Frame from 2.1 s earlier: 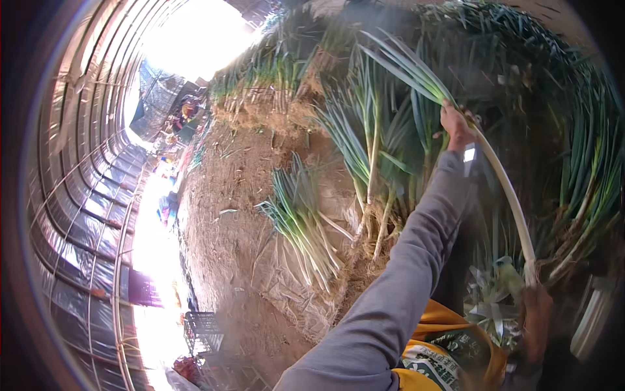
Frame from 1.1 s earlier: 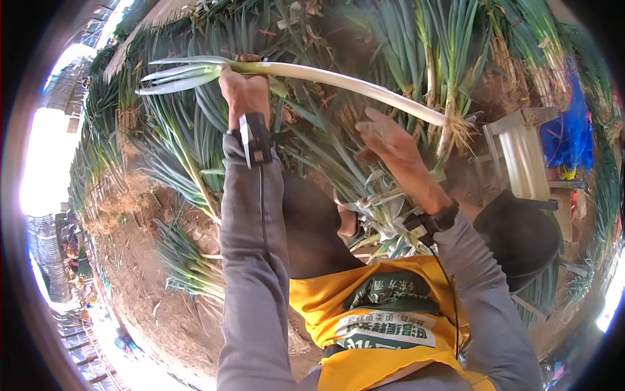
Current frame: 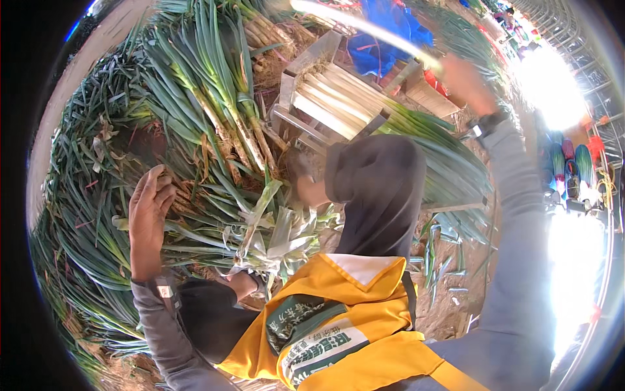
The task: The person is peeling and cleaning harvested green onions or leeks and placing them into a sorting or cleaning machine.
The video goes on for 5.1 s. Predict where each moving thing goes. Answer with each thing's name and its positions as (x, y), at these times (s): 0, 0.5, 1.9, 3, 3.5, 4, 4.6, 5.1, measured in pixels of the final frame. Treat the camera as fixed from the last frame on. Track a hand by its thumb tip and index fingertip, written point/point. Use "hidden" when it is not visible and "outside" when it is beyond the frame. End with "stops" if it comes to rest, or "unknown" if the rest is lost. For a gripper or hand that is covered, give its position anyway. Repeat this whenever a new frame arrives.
peeled green onion with long white stalk: (430, 61) (388, 103) (410, 106) (390, 89) stops
left hand: (152, 178)/(160, 167) (156, 186)/(163, 181) (203, 190)/(208, 185) (352, 101)/(354, 86) (361, 100)/(361, 83) stops
right hand: (441, 74)/(444, 66) (411, 120)/(413, 117) (426, 118)/(425, 116) (444, 132)/(449, 133) (445, 136)/(449, 130) (467, 147)/(472, 150) (420, 125)/(421, 117) (408, 118)/(410, 116)

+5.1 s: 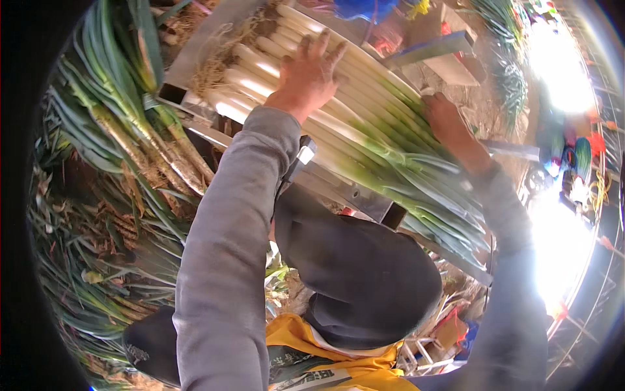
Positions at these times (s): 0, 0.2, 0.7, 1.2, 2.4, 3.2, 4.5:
thick green onion with bushy roots: hidden hidden hidden hidden (131, 230) (118, 299) (120, 361)
left hand: (342, 74)/(343, 41) (334, 67)/(328, 34) (112, 315)/(109, 293) (109, 376)/(102, 354) outside/(118, 389) (110, 387)/(101, 371) unknown
right hand: (420, 111)/(422, 106) (391, 148)/(397, 140) (376, 146)/(372, 129) (180, 131)/(215, 69) (156, 246)/(156, 236) (161, 312)/(166, 296) (200, 352)/(183, 337)

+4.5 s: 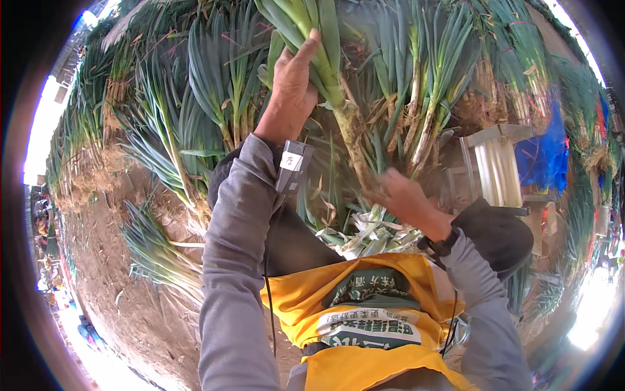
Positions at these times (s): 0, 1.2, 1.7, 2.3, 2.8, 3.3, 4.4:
thick green onion with bushy roots: (333, 94) (341, 82) (351, 57) (326, 48) (348, 51) (330, 71) (252, 44)
left hand: (313, 35)/(319, 34) (346, 74)/(347, 47) (328, 32)/(333, 33) (321, 91)/(332, 53) (347, 48)/(343, 35) (321, 72)/(326, 56) (239, 29)/(237, 18)
right hand: (370, 192)/(377, 171) (355, 87)/(354, 69) (377, 95)/(383, 89) (384, 211)/(384, 204) (371, 98)/(367, 85) (347, 110)/(349, 97) (364, 223)/(368, 222)

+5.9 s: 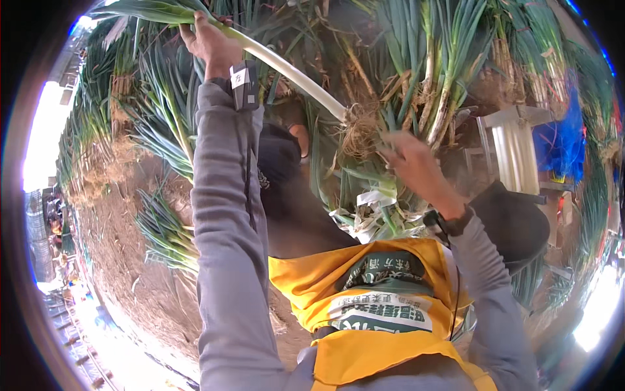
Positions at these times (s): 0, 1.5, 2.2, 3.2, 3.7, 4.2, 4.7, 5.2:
thick green onion with bushy roots: (225, 32) (253, 29) (247, 33) (247, 51) (244, 28) (257, 37) (251, 51) (317, 9)
left hand: (199, 14)/(188, 14) (203, 8)/(224, 5) (199, 6)/outside (188, 44)/(213, 36) (190, 26)/(199, 25) (199, 39)/(219, 29) (204, 44)/(219, 44) outside
right hand: (387, 154)/(388, 140) (375, 131)/(377, 124) (377, 144)/(372, 142) (437, 169)/(431, 184) (400, 149)/(415, 118) (407, 111)/(397, 105) (453, 216)/(451, 211) (384, 111)/(379, 90)

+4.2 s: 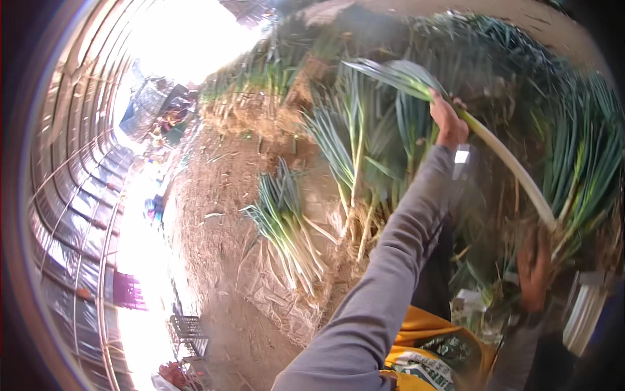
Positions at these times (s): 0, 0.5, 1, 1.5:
thick green onion with bushy roots: (466, 117) (454, 123) (520, 129) hidden
left hand: (424, 89)/(441, 90) (423, 93)/(433, 101) (502, 103)/(509, 103) (568, 175)/(571, 178)
right hand: (539, 238)/(534, 230) (526, 329)/(525, 326) (527, 230)/(531, 212) unknown

